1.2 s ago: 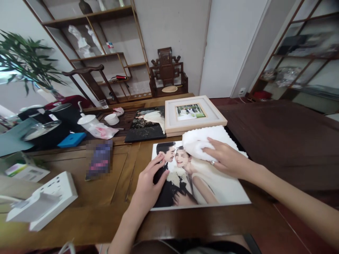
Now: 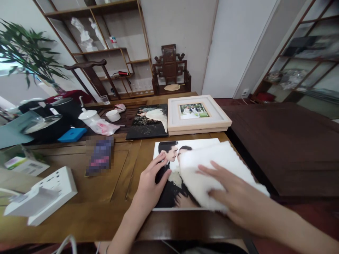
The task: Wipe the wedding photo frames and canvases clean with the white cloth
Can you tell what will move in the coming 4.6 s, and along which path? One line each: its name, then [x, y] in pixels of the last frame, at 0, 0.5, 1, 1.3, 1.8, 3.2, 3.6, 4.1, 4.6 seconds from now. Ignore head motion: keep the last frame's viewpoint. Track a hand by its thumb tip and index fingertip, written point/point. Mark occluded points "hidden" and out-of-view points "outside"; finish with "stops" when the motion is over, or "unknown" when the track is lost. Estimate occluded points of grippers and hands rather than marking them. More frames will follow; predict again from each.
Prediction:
white cloth: [215, 172] [210, 152] [211, 179] [210, 172] [203, 153] [210, 206] [198, 144] [192, 206] [255, 180]
left hand: [169, 170]/[170, 160] [169, 170]/[170, 158] [165, 168]/[169, 155] [164, 168]/[171, 155] [162, 168]/[170, 155] [161, 168]/[169, 156] [163, 167]/[168, 156] [151, 160]/[163, 153] [169, 169]/[170, 157]
right hand: [221, 195]/[209, 197] [217, 169]/[199, 165] [217, 204]/[208, 211] [231, 196]/[208, 196] [205, 173]/[192, 170] [213, 233]/[200, 240] [194, 159]/[179, 154] [189, 243]/[187, 248] [266, 185]/[249, 184]

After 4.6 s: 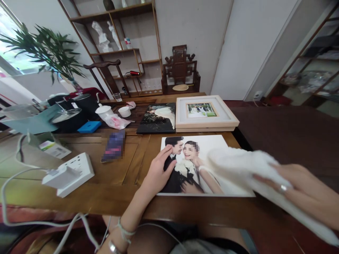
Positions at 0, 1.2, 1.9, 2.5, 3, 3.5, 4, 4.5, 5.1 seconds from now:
white cloth: [257, 175] [231, 141] [228, 190] [217, 143] [230, 187] [219, 148] [220, 173] [212, 149] [211, 153]
left hand: [175, 161]/[176, 150] [177, 163]/[175, 152] [177, 162]/[176, 151] [177, 162]/[176, 152] [176, 162]/[177, 152] [170, 159]/[173, 148] [169, 160]/[174, 148] stops
right hand: [267, 180]/[251, 179] [238, 146]/[228, 146] [236, 212]/[233, 227] [227, 160]/[209, 158] [253, 220]/[235, 224] [226, 168]/[213, 167] [243, 199]/[219, 199] [214, 167]/[201, 168] [220, 169]/[204, 169]

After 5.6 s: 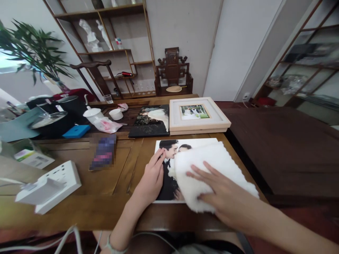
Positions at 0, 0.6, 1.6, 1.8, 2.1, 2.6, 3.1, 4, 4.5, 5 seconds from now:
white cloth: [209, 174] [205, 148] [197, 162] [192, 143] [193, 165] [194, 164] [193, 158] [193, 154] [201, 206] [209, 142]
left hand: [161, 165]/[167, 153] [162, 165]/[168, 153] [161, 165]/[168, 153] [161, 165]/[168, 153] [161, 165]/[168, 153] [161, 165]/[168, 153] [160, 165]/[168, 153] [162, 162]/[166, 152] [165, 162]/[166, 152] [170, 169]/[172, 161]
right hand: [209, 201]/[198, 203] [208, 164]/[192, 163] [209, 184]/[190, 183] [193, 157]/[181, 159] [192, 190]/[180, 189] [208, 186]/[189, 187] [195, 181]/[178, 179] [191, 174]/[176, 169] [205, 243]/[182, 242] [215, 153]/[206, 156]

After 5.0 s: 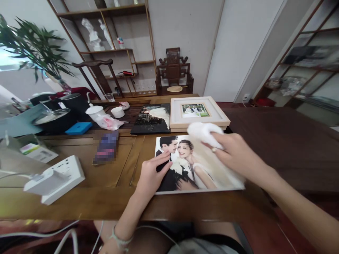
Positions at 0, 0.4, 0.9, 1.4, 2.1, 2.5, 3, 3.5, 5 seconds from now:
white cloth: [209, 137] [170, 139] [214, 142] [206, 160] [210, 137] [216, 171] [214, 144] [220, 193] [209, 144]
left hand: [171, 163]/[173, 156] [171, 162]/[174, 159] [168, 161]/[170, 148] [164, 158]/[166, 145] [164, 159]/[168, 146] stops
right hand: [215, 147]/[205, 150] [172, 150]/[167, 154] [225, 150]/[215, 151] [212, 183]/[199, 186] [213, 149]/[200, 147] [229, 197]/[213, 203] [221, 158]/[205, 152] [231, 222]/[225, 236] [214, 159]/[200, 159]

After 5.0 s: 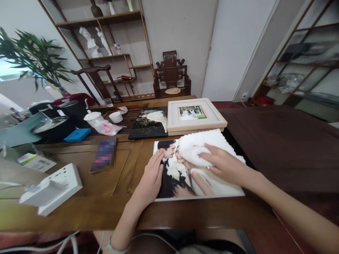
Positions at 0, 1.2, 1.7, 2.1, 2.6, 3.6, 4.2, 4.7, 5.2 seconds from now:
white cloth: [206, 148] [195, 146] [201, 169] [201, 168] [190, 155] [191, 165] [210, 173] [170, 143] [212, 144]
left hand: [162, 165]/[166, 153] [162, 165]/[166, 153] [161, 165]/[165, 153] [162, 165]/[165, 153] [161, 165]/[165, 153] [161, 161]/[165, 150] [169, 169]/[170, 156] [170, 169]/[173, 160] [169, 169]/[172, 160]
right hand: [211, 163]/[198, 163] [194, 162]/[184, 161] [201, 194]/[187, 195] [205, 189]/[189, 190] [191, 174]/[178, 174] [192, 186]/[177, 186] [232, 194]/[208, 191] [166, 150]/[166, 155] [218, 148]/[208, 150]

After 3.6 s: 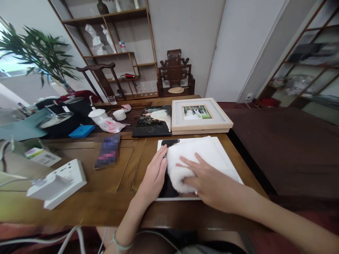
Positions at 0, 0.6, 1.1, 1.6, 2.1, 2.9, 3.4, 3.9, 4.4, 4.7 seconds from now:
white cloth: [196, 165] [216, 174] [175, 142] [219, 144] [215, 145] [211, 151] [220, 172] [209, 153] [209, 154] [228, 200]
left hand: [166, 160]/[170, 149] [174, 168]/[175, 155] [175, 169]/[177, 159] [174, 168]/[177, 160] [167, 163]/[171, 152] stops
right hand: [198, 186]/[182, 186] [239, 196]/[214, 192] [171, 149]/[171, 154] [225, 149]/[214, 151] [217, 159]/[204, 157] [219, 163]/[206, 163] [236, 196]/[213, 194] [214, 167]/[201, 165] [218, 173]/[201, 174] [248, 234]/[221, 236]

